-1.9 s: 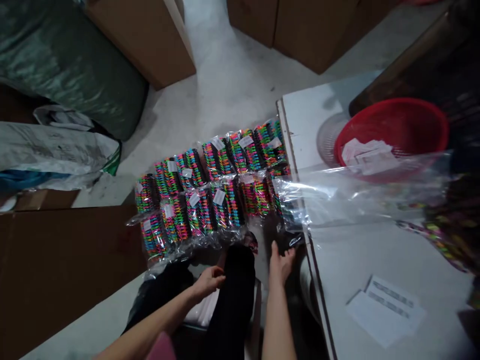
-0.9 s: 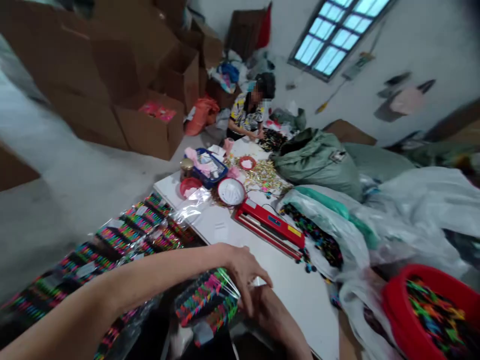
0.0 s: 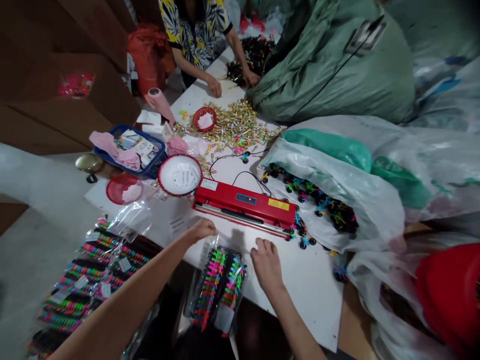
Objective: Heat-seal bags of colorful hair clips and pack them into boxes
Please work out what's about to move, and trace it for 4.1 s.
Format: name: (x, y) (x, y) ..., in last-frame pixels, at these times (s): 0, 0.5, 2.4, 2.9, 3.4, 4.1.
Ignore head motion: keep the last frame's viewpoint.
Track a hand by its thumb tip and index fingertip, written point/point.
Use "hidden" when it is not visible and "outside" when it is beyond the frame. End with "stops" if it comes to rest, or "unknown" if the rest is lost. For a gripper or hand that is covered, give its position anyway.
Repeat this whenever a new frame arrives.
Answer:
clear bag of colorful hair clips: (217, 288) (226, 266) (205, 256) hidden hidden (293, 313)
clear bag of colorful hair clips: (137, 265) (137, 265) (137, 265) (137, 265) (129, 263) (202, 289)
left hand: (217, 235)/(216, 235) (219, 212)/(217, 213) (181, 318)/(183, 311) outside outside (187, 252)/(193, 254)
right hand: (255, 254)/(251, 255) (264, 226)/(265, 229) unknown

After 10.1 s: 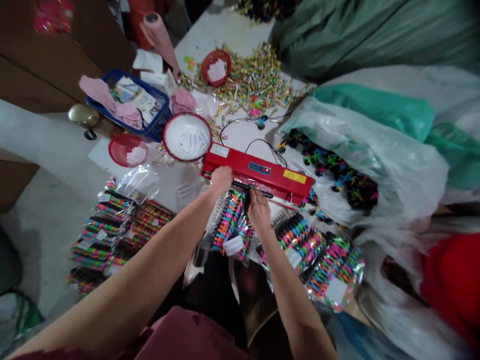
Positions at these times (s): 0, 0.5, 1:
clear bag of colorful hair clips: (233, 222) (236, 226) (190, 206)
clear plastic offcut strips: hidden (398, 194) (116, 281)
left hand: (230, 176)/(228, 177) (347, 183)/(286, 194) (104, 268)/(110, 257)
right hand: (253, 203)/(250, 189) (253, 216)/(261, 206) (202, 216)/(214, 210)

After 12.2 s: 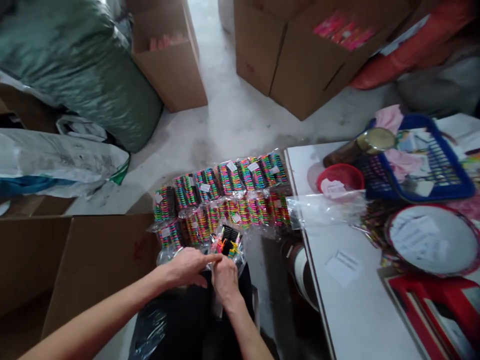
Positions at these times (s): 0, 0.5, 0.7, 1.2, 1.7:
clear bag of colorful hair clips: (227, 245) (259, 310) outside outside outside
left hand: (205, 277)/(218, 254) (243, 278)/(239, 274) outside/(305, 350) outside (439, 352)/(425, 347)
right hand: (218, 264)/(213, 263) (263, 342)/(251, 335) outside outside outside

